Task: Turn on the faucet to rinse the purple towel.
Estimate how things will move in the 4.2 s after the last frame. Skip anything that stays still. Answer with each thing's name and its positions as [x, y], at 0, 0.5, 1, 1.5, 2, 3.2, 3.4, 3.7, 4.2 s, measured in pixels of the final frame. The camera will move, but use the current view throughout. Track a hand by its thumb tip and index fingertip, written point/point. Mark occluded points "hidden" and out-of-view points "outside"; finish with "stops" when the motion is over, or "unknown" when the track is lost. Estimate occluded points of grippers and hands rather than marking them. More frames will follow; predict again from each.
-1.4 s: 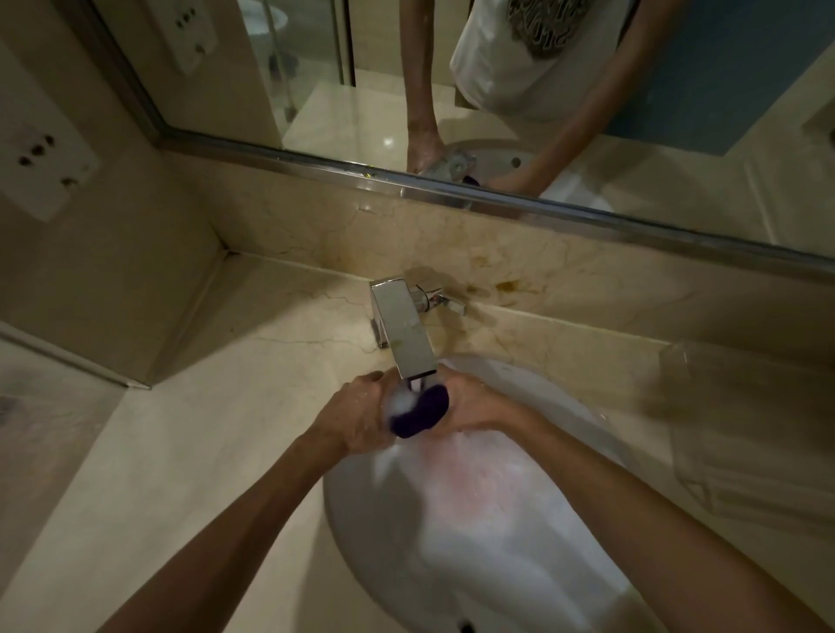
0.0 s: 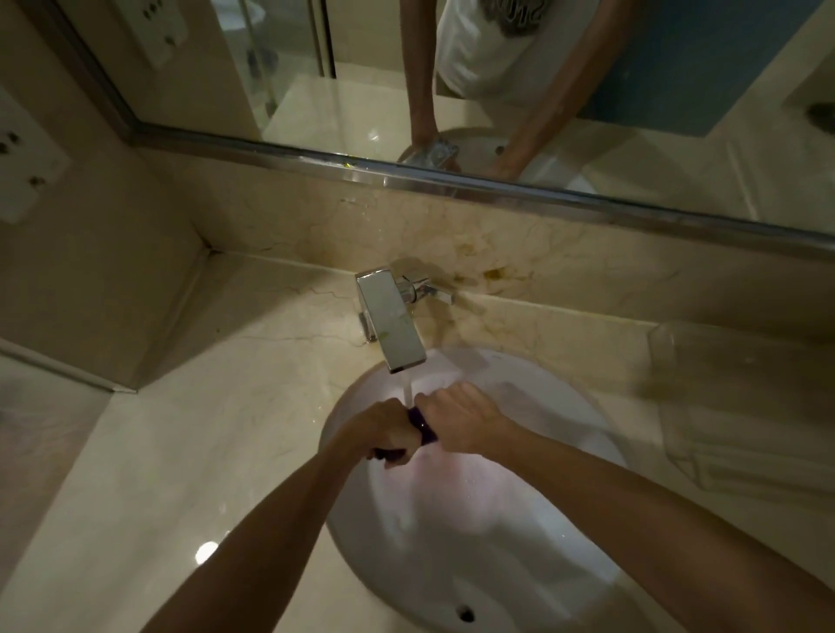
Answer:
purple towel: [415, 429] [412, 398] [395, 396] [432, 385] [424, 403] [419, 452] [449, 492] [477, 519] [438, 496]
left hand: [410, 440]/[405, 443] [384, 414]/[387, 377] [374, 409]/[376, 360] [421, 408]/[424, 365] [377, 411]/[387, 372] [412, 488]/[408, 440] [416, 475]/[425, 441] [454, 429]/[463, 420] [413, 483]/[436, 462]
right hand: [437, 413]/[429, 402] [419, 435]/[405, 379] [401, 422]/[406, 396] [433, 417]/[434, 373] [394, 418]/[387, 415] [421, 477]/[424, 439] [447, 450]/[424, 469] unknown

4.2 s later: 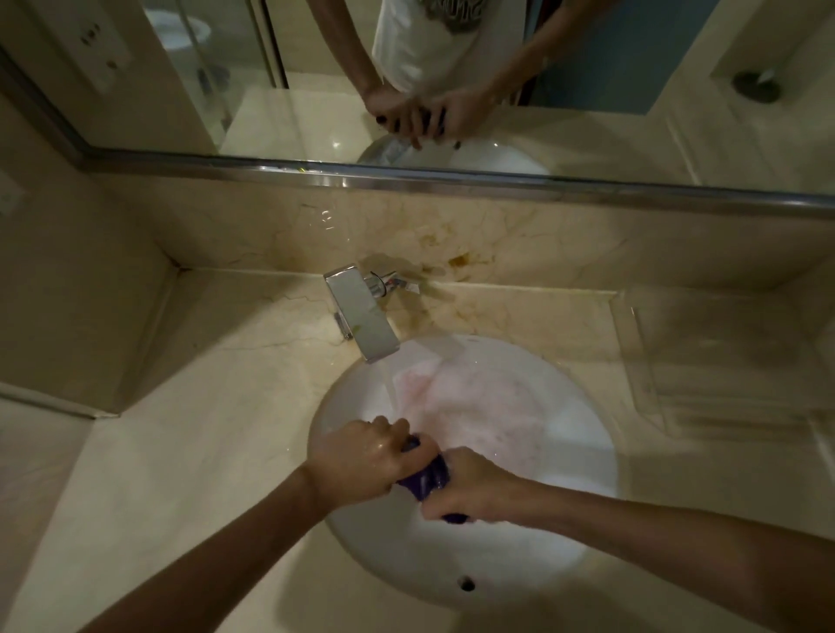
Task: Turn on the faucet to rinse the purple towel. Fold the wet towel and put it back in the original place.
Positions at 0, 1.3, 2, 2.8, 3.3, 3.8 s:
purple towel: [425, 474] [397, 464] [443, 484] [510, 471] [672, 478] [716, 361]
left hand: [402, 465]/[421, 443] [414, 534]/[391, 481] [452, 474]/[421, 478] [496, 437]/[476, 431] [652, 450]/[621, 411] [684, 306]/[670, 284]
right hand: [430, 516]/[433, 505] [411, 313]/[406, 279] [444, 484]/[446, 449] [541, 454]/[565, 462] [728, 449]/[729, 426] [759, 323]/[791, 300]

